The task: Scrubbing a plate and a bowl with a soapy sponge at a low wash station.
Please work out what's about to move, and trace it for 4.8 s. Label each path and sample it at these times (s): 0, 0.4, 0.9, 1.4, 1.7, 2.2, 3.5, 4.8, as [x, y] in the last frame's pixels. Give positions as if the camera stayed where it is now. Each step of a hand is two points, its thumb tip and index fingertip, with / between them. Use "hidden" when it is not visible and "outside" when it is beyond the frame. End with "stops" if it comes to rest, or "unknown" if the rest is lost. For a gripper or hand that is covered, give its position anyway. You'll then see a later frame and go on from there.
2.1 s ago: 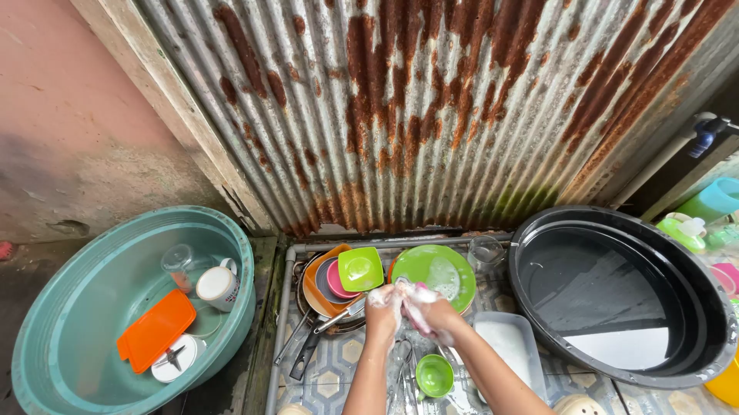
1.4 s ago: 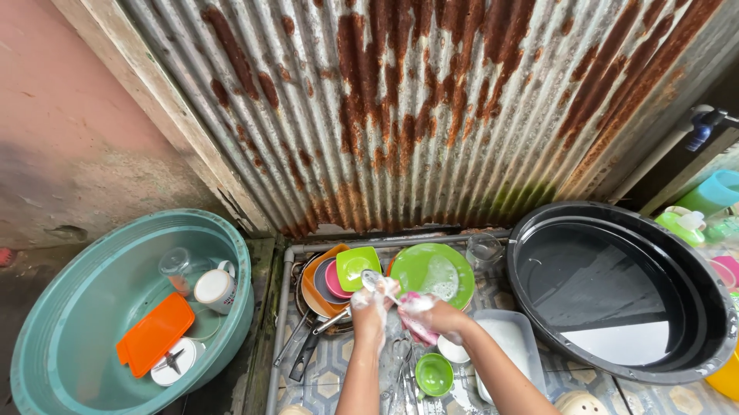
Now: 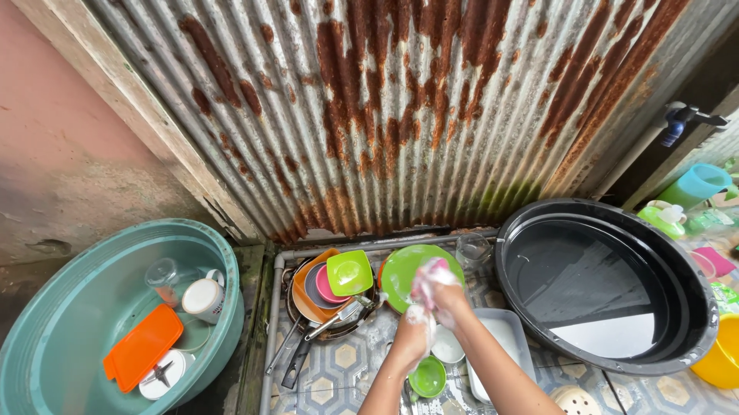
pink soapy sponge: [432, 280] [436, 280] [432, 289] [433, 288] [445, 280] [432, 286] [412, 309] [401, 322]
metal spoon: [427, 300] [430, 301] [426, 298] [426, 298] [432, 301] [423, 301] [409, 307] [372, 295]
left hand: [431, 305]/[441, 308] [432, 309]/[439, 319] [428, 311]/[439, 314] [429, 312]/[439, 316] [433, 315]/[440, 322] [426, 312]/[437, 312] [395, 293]/[402, 291] [366, 287]/[371, 282]
right hand: [419, 271]/[417, 272] [426, 274]/[422, 271] [422, 282]/[417, 279] [422, 277]/[428, 279] [432, 270]/[434, 273] [421, 275]/[420, 280] [400, 302]/[395, 300] [383, 319]/[388, 320]

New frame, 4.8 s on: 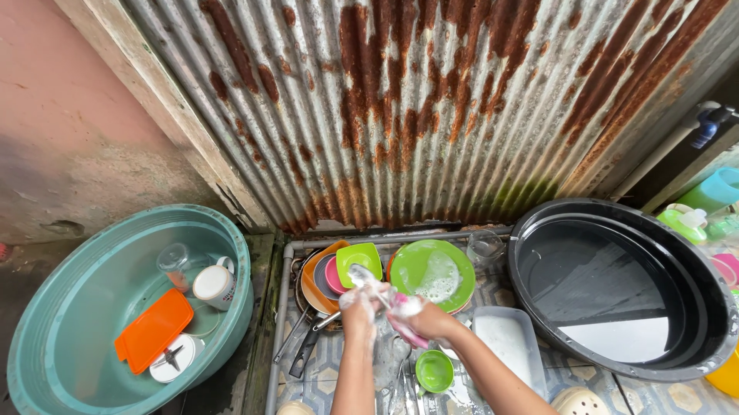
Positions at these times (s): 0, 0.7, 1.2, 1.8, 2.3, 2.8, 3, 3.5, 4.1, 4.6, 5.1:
pink soapy sponge: [405, 319] [446, 276] [432, 284] [444, 269] [427, 287] [475, 280] [495, 319] [497, 354] [496, 373] [401, 294] [384, 319]
metal spoon: [376, 292] [439, 290] [426, 290] [436, 291] [424, 292] [400, 310] [385, 345] [381, 355] [381, 355] hidden hidden
lime green square bowl: [358, 264] [358, 264] [358, 264] [358, 264] [358, 264] [358, 264] [358, 264] [345, 250] [348, 240] [383, 283] [365, 316]
left hand: [371, 284]/[376, 278] [439, 304]/[444, 306] [435, 301]/[446, 299] [434, 306]/[445, 307] [430, 301]/[446, 301] [397, 322]/[396, 329] [386, 332]/[390, 341] [349, 288]/[341, 287] [340, 269]/[334, 250] [384, 283]/[394, 282] [357, 287]/[392, 287]
right hand: [387, 315]/[393, 317] [441, 261]/[435, 266] [416, 277]/[422, 268] [433, 259]/[430, 261] [417, 277]/[419, 275] [457, 277]/[470, 285] [488, 305]/[491, 331] [479, 361]/[487, 362] [486, 360]/[491, 372] [393, 307]/[396, 295] [381, 337]/[372, 305]

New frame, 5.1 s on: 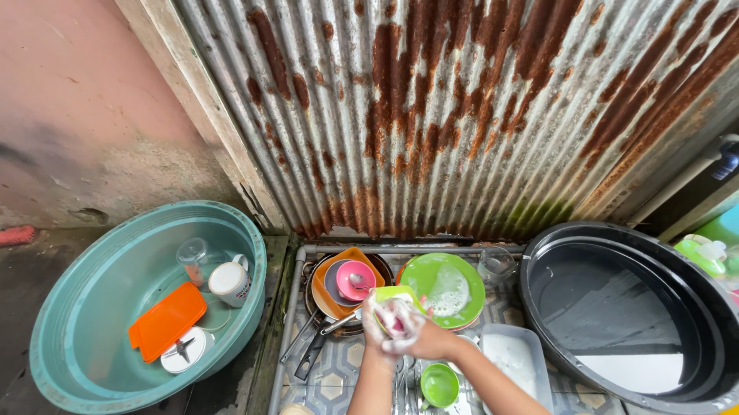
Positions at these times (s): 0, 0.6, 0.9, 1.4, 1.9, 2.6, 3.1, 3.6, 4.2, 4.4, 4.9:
pink soapy sponge: [397, 324] [394, 321] [405, 313] [412, 315] [386, 322] [402, 303] [389, 344] [422, 288] [415, 293] [410, 313] [395, 318]
lime green square bowl: [396, 311] [413, 311] [413, 313] [404, 312] [405, 310] [394, 272] [390, 277] [423, 288] [412, 304] stops
left hand: [372, 290]/[406, 293] [373, 302]/[394, 280] [377, 301]/[401, 292] [373, 299]/[401, 288] [368, 297]/[393, 284] [408, 263]/[410, 270] [397, 268]/[364, 270] [400, 271]/[420, 266] [375, 291]/[409, 279] [367, 291]/[401, 280] [375, 295]/[406, 281]
right hand: [393, 342]/[385, 309] [394, 344]/[383, 324] [395, 320]/[391, 304] [412, 338]/[399, 318] [398, 344]/[381, 321] [394, 310]/[381, 298] [394, 342]/[374, 332] [413, 304]/[412, 280] [400, 304]/[400, 294] [396, 326]/[395, 317] [391, 314]/[390, 305]

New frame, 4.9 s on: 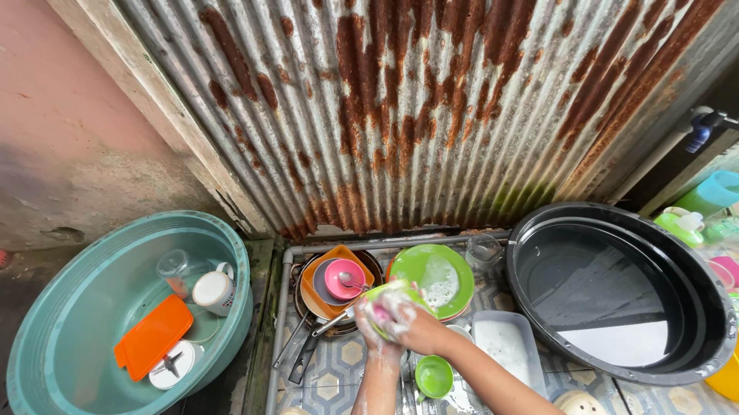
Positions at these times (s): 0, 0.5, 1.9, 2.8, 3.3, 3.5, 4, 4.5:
pink soapy sponge: [387, 315] [435, 288] [410, 280] [412, 274] [438, 246] [409, 271] [427, 246] [430, 246]
lime green square bowl: [394, 307] [411, 297] [409, 293] [413, 291] [430, 296] [415, 286] [412, 274] [419, 288]
left hand: [366, 293]/[396, 276] [370, 290]/[391, 281] [425, 299]/[420, 275] [428, 310]/[426, 277] [431, 313]/[437, 283] [430, 303]/[428, 283] [419, 292]/[418, 263] [429, 317]/[429, 282]
right hand: [382, 311]/[382, 302] [413, 316]/[401, 278] [397, 290]/[394, 291] [405, 282]/[396, 263] [422, 238]/[423, 251] [403, 293]/[390, 279] [414, 248]/[408, 233] [411, 251]/[414, 247]

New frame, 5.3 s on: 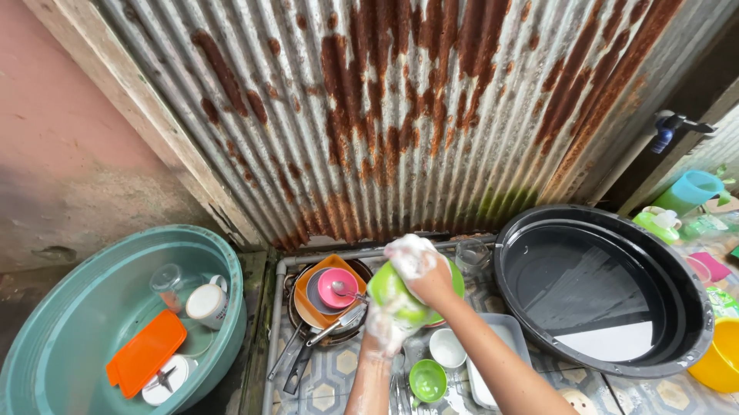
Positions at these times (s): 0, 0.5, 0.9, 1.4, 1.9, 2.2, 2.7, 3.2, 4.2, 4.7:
pink soapy sponge: [408, 255] [393, 274] [431, 258] [412, 272] [434, 264] [421, 271] [388, 293] [427, 260] [378, 309] [394, 282]
lime green square bowl: [401, 292] [386, 293] [410, 288] [409, 290] [407, 293] [402, 291] [387, 281] [399, 286] [381, 299] [383, 296]
left hand: [406, 302]/[406, 268] [371, 281]/[384, 266] [387, 285]/[393, 273] [421, 310]/[419, 288] [402, 298]/[404, 277] [381, 282]/[399, 266] [359, 282]/[376, 267] [378, 283]/[385, 271] [354, 285]/[380, 266] [356, 283]/[377, 265]
right hand: [388, 268]/[385, 263] [380, 288]/[379, 258] [415, 251]/[418, 245] [399, 303]/[384, 286] [415, 259]/[412, 251] [407, 288]/[406, 266] [375, 305]/[374, 291] [412, 258]/[417, 253] [374, 320]/[373, 309] [376, 304]/[375, 293]

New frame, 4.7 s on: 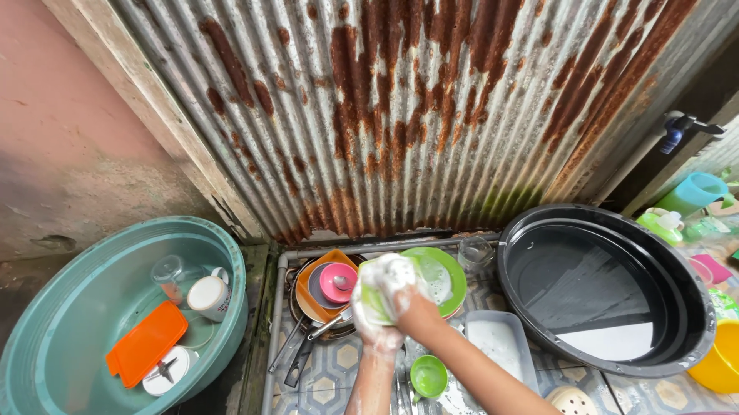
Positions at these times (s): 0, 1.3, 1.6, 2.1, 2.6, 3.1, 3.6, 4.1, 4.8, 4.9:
pink soapy sponge: [396, 280] [377, 303] [388, 293] [383, 320] [390, 306] [395, 291] [391, 315] [388, 292] [382, 310] [401, 288]
lime green square bowl: [385, 294] [378, 299] [379, 302] [371, 301] [385, 298] [384, 303] [372, 302] [376, 308] [385, 302] [394, 305]
left hand: [357, 281]/[379, 262] [348, 282]/[383, 268] [343, 281]/[379, 265] [336, 288]/[375, 268] [358, 281]/[381, 269] [360, 285]/[387, 270] [340, 287]/[383, 270] [345, 286]/[382, 268] [363, 283]/[391, 276] [371, 290]/[394, 276]
right hand: [378, 302]/[376, 290] [368, 321]/[369, 309] [375, 317]/[375, 301] [367, 339]/[367, 308] [379, 331]/[367, 307] [381, 319]/[375, 301] [372, 313]/[379, 310] [371, 313]/[374, 301] [377, 328]/[379, 313] [376, 302]/[376, 288]

